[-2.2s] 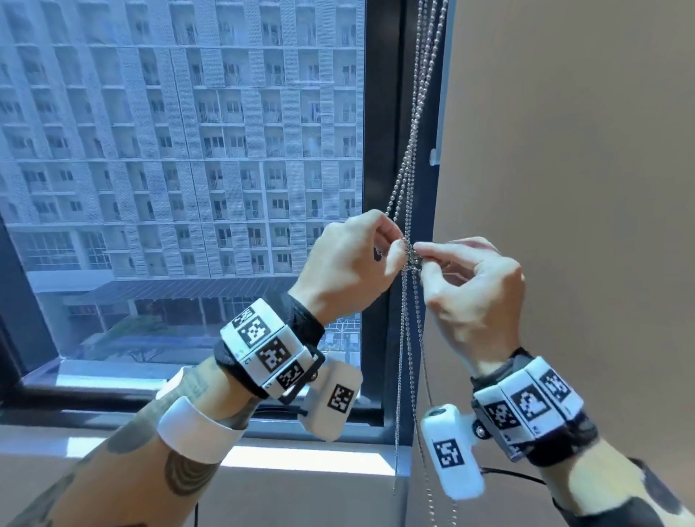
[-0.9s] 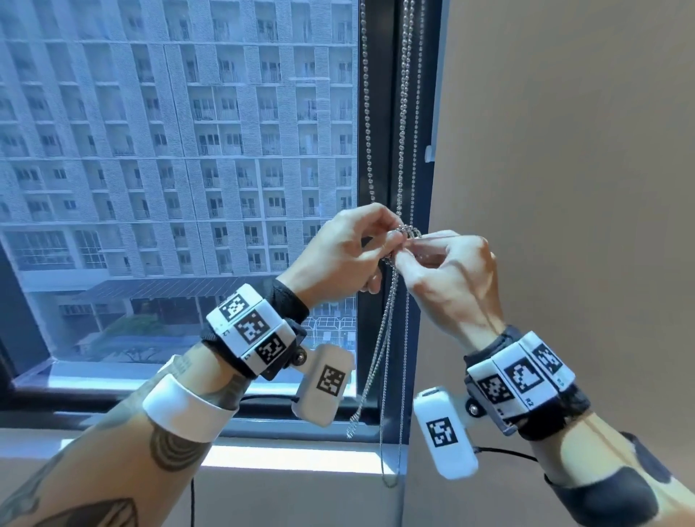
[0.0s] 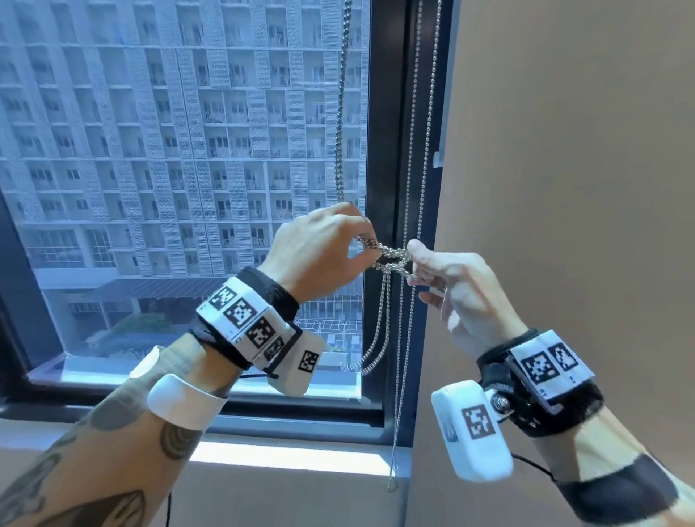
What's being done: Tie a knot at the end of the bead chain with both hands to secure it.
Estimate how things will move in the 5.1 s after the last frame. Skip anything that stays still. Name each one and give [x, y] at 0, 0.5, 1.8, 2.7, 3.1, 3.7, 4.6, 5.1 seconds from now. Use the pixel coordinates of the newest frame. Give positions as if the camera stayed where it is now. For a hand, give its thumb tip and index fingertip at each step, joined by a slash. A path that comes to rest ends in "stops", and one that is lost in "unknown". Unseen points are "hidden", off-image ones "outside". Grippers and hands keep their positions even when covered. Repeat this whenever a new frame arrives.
silver bead chain: [389, 258] [347, 240] [381, 295] [398, 256] [394, 226] [367, 255] [390, 248] [387, 254]
left hand: [384, 249]/[375, 248] [329, 216]/[321, 242] [389, 284]/[377, 293] [375, 248]/[363, 269] [380, 243]/[404, 237] [381, 260]/[357, 267] [389, 222]/[356, 259] [389, 226]/[377, 246]
right hand: [410, 243]/[418, 278] [386, 309]/[389, 328] [381, 294]/[379, 308] [417, 253]/[417, 275] [390, 248]/[371, 269] [390, 292]/[400, 282] [374, 257]/[378, 246] [392, 260]/[385, 264]

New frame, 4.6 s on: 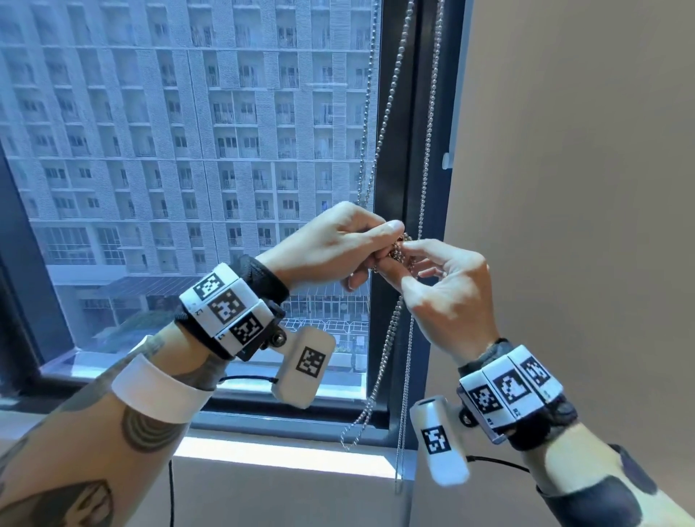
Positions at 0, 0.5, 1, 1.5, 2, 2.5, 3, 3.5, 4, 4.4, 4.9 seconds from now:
silver bead chain: [399, 250] [396, 255] [388, 247] [384, 249] [385, 249] [399, 247] [386, 253] [378, 250] [366, 253] [367, 262] [378, 268]
left hand: [398, 223]/[365, 260] [398, 227]/[386, 247] [388, 250]/[390, 243] [377, 227]/[387, 231] [375, 234]/[390, 218] [360, 227]/[370, 232] [393, 273]/[372, 272] [372, 255]/[363, 253] [351, 241]/[360, 237] [351, 244]/[358, 246] [378, 259]/[380, 261]
right hand: [383, 258]/[387, 248] [401, 262]/[394, 265] [409, 253]/[405, 248] [413, 260]/[389, 249] [382, 248]/[382, 257] [433, 234]/[435, 250] [414, 234]/[404, 256] [418, 242]/[415, 257] [382, 286]/[379, 305] [389, 300]/[387, 325] [390, 271]/[392, 281]

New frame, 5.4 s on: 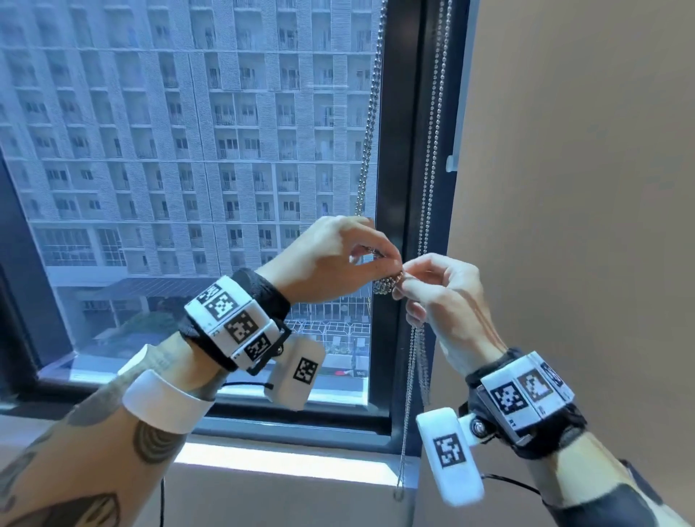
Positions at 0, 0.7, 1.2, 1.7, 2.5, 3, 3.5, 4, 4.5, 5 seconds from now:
silver bead chain: [386, 284] [385, 279] [392, 290] [385, 285] [382, 254] [394, 251] [372, 258] [374, 245] [409, 249] [398, 254]
left hand: [400, 265]/[399, 266] [388, 259]/[389, 249] [396, 278]/[396, 279] [379, 261]/[372, 275] [366, 212]/[362, 235] [380, 282]/[414, 232] [387, 231]/[393, 217] [388, 215]/[394, 201] [411, 228]/[408, 227] [404, 218]/[395, 233]
right hand: [400, 282]/[399, 282] [387, 279]/[386, 289] [382, 297]/[383, 305] [382, 289]/[369, 283] [410, 286]/[408, 287] [399, 282]/[391, 291] [409, 256]/[391, 249] [390, 249]/[385, 247] [421, 247]/[424, 258] [448, 233]/[458, 228]

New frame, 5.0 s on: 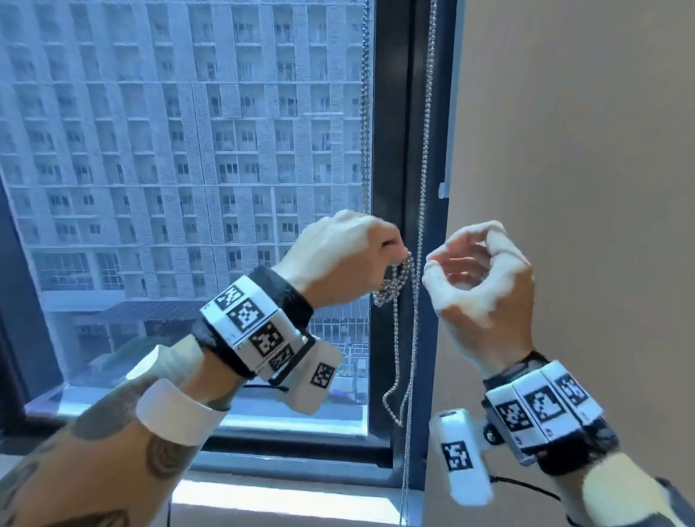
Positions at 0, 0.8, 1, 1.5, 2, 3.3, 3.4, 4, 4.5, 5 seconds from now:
silver bead chain: [393, 283] [405, 281] [402, 281] [399, 274] [397, 272] [381, 264] [388, 273] [386, 287] [439, 294] [418, 300]
left hand: [397, 246]/[389, 261] [412, 235]/[405, 230] [404, 234]/[406, 241] [394, 252]/[397, 258] [385, 245]/[399, 234] [388, 231]/[355, 253] [395, 239]/[363, 258] [394, 267]/[386, 273] [421, 290]/[422, 285] [412, 283]/[421, 288]
right hand: [441, 261]/[451, 257] [418, 259]/[421, 254] [416, 261]/[414, 254] [421, 267]/[397, 265] [393, 258]/[385, 271] [383, 310]/[382, 321] [389, 300]/[387, 293] [396, 298]/[392, 314] [397, 305]/[394, 335] [411, 306]/[394, 324]

